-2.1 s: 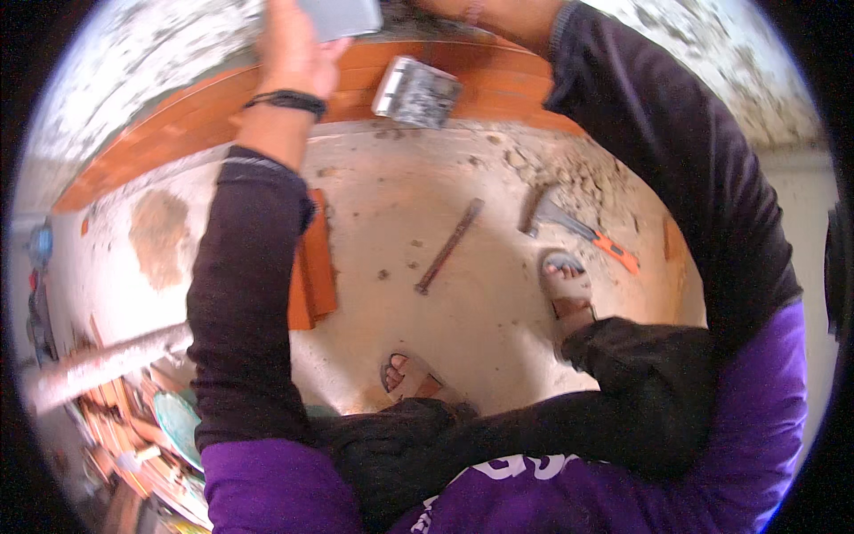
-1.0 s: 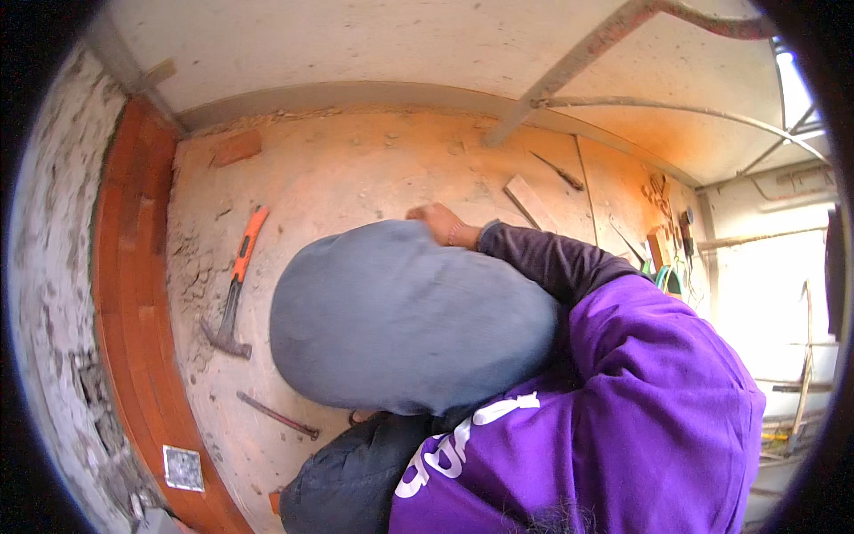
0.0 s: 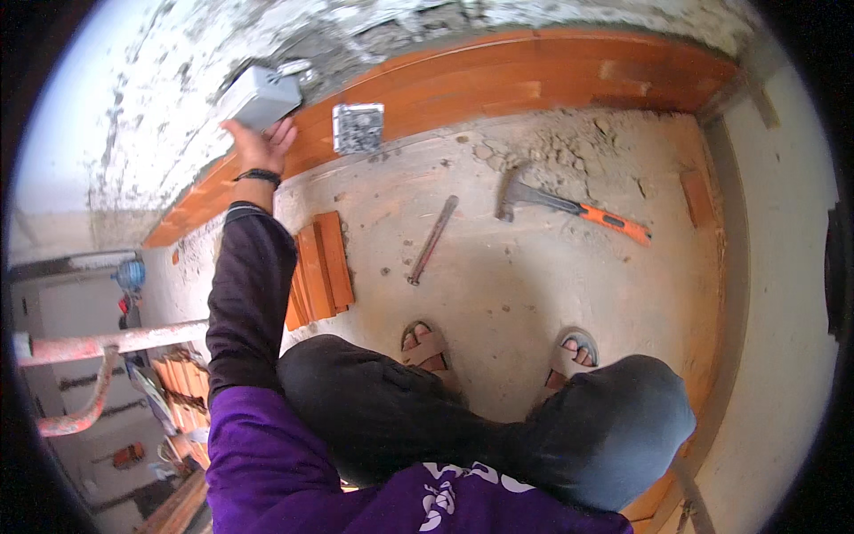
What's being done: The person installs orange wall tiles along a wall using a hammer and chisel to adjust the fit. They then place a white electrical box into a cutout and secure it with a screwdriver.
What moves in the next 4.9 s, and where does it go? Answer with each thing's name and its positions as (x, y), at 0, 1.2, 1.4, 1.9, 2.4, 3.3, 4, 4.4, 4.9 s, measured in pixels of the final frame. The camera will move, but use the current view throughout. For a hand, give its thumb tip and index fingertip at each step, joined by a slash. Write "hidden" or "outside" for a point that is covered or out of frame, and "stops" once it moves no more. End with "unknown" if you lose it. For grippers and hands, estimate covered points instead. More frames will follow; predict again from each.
red and black screwdriver: hidden (186, 181) (198, 166) (231, 154) (242, 153) (235, 164) (243, 164) (236, 166) (236, 161)
left hand: (225, 119)/(256, 115) (301, 178)/(325, 163) (313, 193)/(323, 182) (309, 200)/(288, 199) (292, 193)/(282, 186) (246, 199)/(276, 197) (251, 203)/(274, 199) (242, 208)/(275, 192) (291, 206)/(281, 201)
right hand: (655, 444)/(667, 441) (299, 143)/(302, 165) (294, 145)/(297, 164) (285, 145)/(273, 166) (274, 149)/(268, 168) (257, 164)/(260, 184) (245, 161)/(256, 183) (240, 163)/(247, 191) (252, 155)/(278, 188)

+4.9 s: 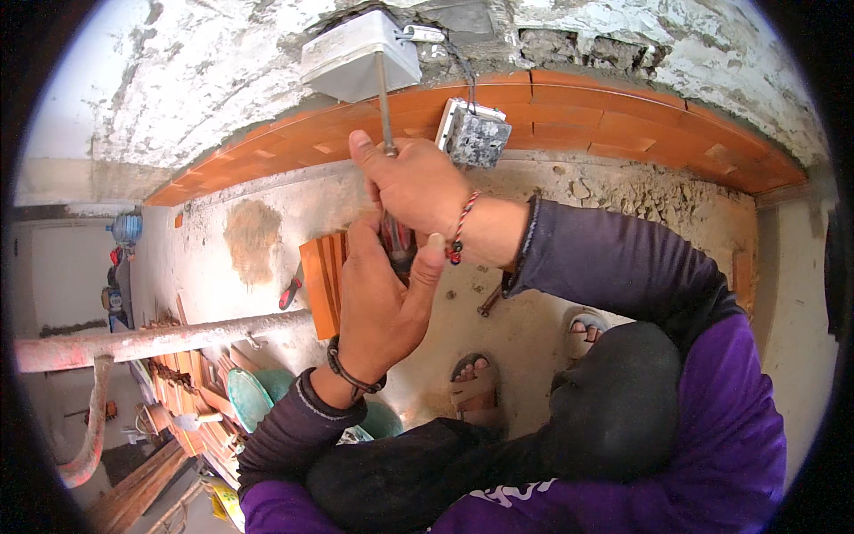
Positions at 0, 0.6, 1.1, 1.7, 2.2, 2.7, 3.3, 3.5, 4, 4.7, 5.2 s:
red and black screwdriver: (391, 163) (349, 165) (358, 167) (381, 168) (383, 167) (378, 169) (370, 170) (373, 168) (384, 168) (388, 175) (391, 175)
left hand: (425, 237)/(391, 218) (328, 235)/(356, 234) (329, 230)/(373, 236) (357, 226)/(404, 240) (360, 223)/(401, 229) (355, 228)/(390, 232) (346, 226)/(388, 239) (346, 222)/(391, 240) (365, 232)/(397, 236) (366, 221)/(415, 233) (361, 217)/(418, 231)
right hand: (350, 140)/(376, 193) (341, 175)/(344, 194) (341, 177)/(347, 190) (363, 185)/(366, 197) (369, 187)/(369, 192) (362, 176)/(367, 183) (351, 179)/(341, 186) (355, 177)/(349, 190) (366, 181)/(357, 185) (376, 170)/(371, 192) (379, 172)/(378, 186)

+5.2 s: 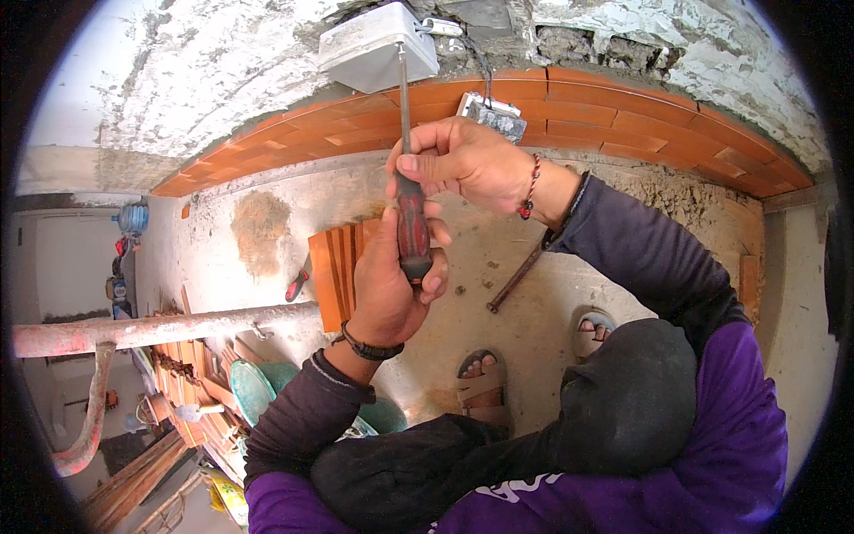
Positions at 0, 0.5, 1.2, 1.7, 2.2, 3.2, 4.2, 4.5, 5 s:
red and black screwdriver: (407, 166) (426, 183) (545, 295) (470, 171) (452, 156) (445, 158) (444, 161) stops
left hand: (375, 207)/(432, 223) (425, 221)/(448, 225) (455, 242)/(445, 236) (485, 227)/(494, 236) (480, 209)/(476, 214) (439, 191)/(463, 207) (446, 200)/(463, 199) (439, 201)/(475, 201) (434, 209)/(469, 215)
right hand: (396, 162)/(394, 177) (410, 190)/(414, 205) (531, 292)/(533, 303) (459, 152)/(454, 174) (440, 132)/(433, 150) (441, 166)/(429, 172) (447, 176)/(431, 178) (451, 172)/(433, 183) (452, 172)/(440, 187)

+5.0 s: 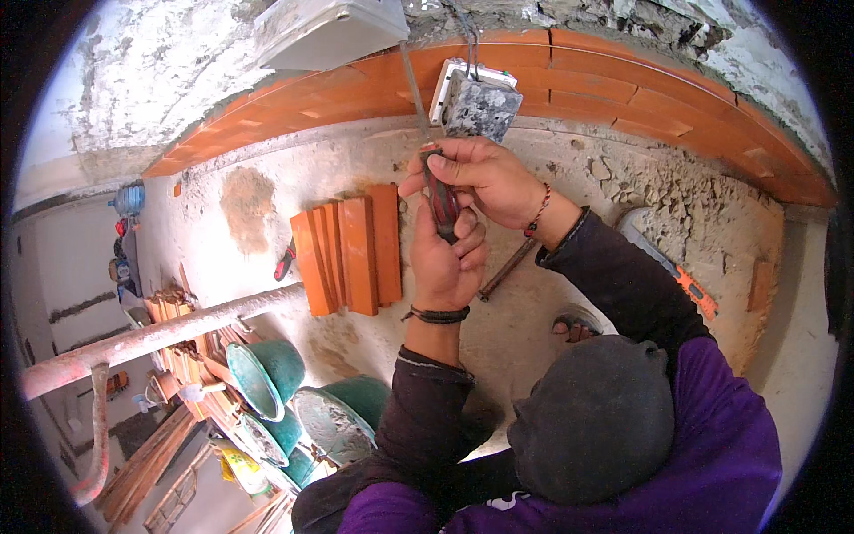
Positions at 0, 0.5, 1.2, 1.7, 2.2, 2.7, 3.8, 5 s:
red and black screwdriver: (428, 144) (438, 142) (429, 142) (423, 145) (377, 157) (380, 153) (340, 158) (347, 155)
left hand: (410, 199)/(451, 205) (422, 199)/(452, 203) (407, 198)/(446, 199) (403, 204)/(446, 207) (383, 204)/(417, 204) (387, 200)/(413, 204) (322, 196)/(358, 200) (338, 196)/(352, 188)
right hand: (428, 159)/(415, 175) (430, 154)/(418, 168) (441, 152)/(428, 162) (422, 168)/(413, 180) (387, 173)/(378, 184) (392, 169)/(378, 179) (344, 177)/(328, 176) (355, 163)/(336, 179)

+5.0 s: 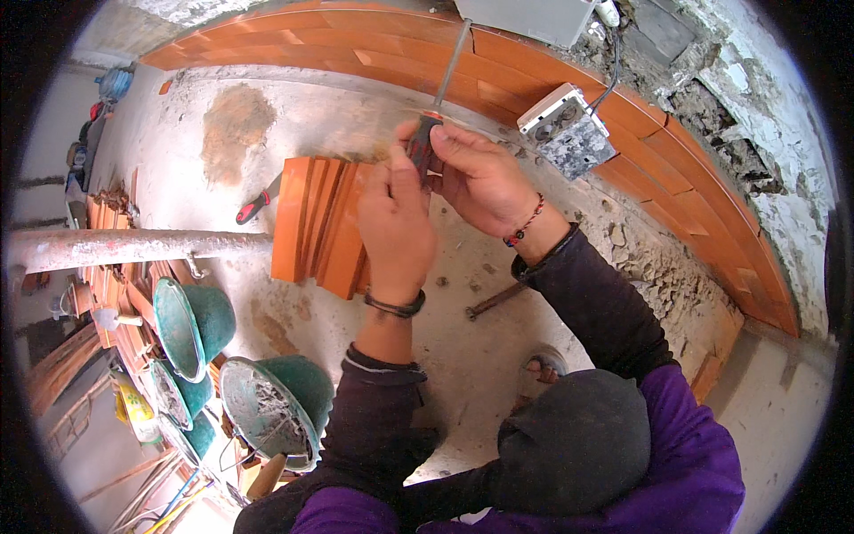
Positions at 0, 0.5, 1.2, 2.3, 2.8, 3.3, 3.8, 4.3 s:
left hand: (405, 157)/(413, 155) (399, 163)/(384, 163) (405, 165)/(422, 157) (406, 170)/(414, 170) (406, 170)/(402, 168) (413, 175)/(411, 171) (401, 174)/(406, 183) (351, 170)/(380, 167)
right hand: (438, 130)/(402, 136) (417, 122)/(389, 123) (427, 140)/(402, 141) (429, 145)/(406, 146) (422, 138)/(405, 149) (417, 145)/(405, 154) (418, 146)/(406, 158) (426, 142)/(406, 148)

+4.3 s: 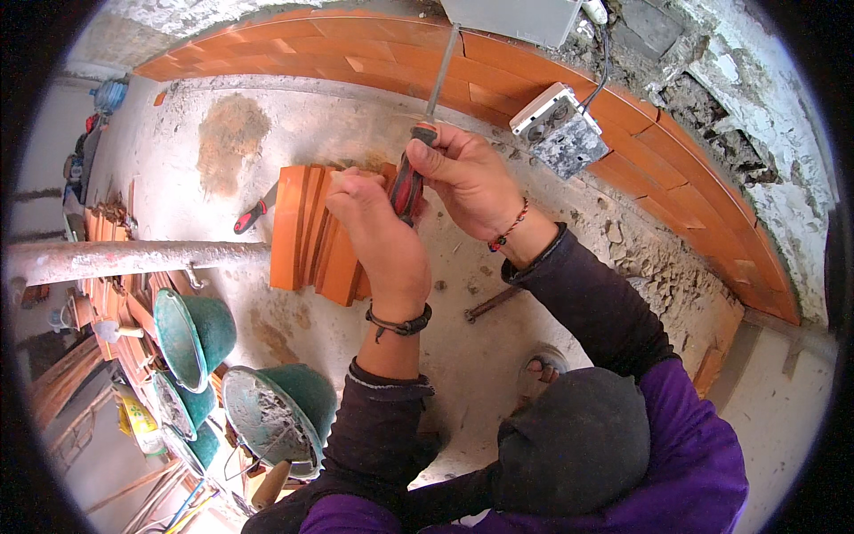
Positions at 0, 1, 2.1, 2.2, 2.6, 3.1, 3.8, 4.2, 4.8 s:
red and black screwdriver: (426, 127) (425, 133) (417, 133) (413, 132) (417, 134) (421, 136) (422, 140) (425, 162) (509, 255)
small silver screw: hidden hidden hidden hidden hidden (462, 24) (465, 27) (470, 99) (471, 140)
left hand: (345, 177)/(374, 173) (308, 194)/(346, 163) (300, 192)/(331, 166) (304, 192)/(331, 164) (307, 191)/(334, 165) (309, 189)/(337, 168) (316, 193)/(347, 174) (348, 196)/(375, 180) (468, 144)/(459, 136)
right hand: (418, 146)/(399, 153) (411, 169)/(390, 165) (386, 188)/(386, 173) (382, 189)/(384, 174) (388, 187)/(382, 175) (401, 183)/(385, 175) (396, 186)/(384, 185) (412, 227)/(405, 221) (500, 291)/(504, 287)

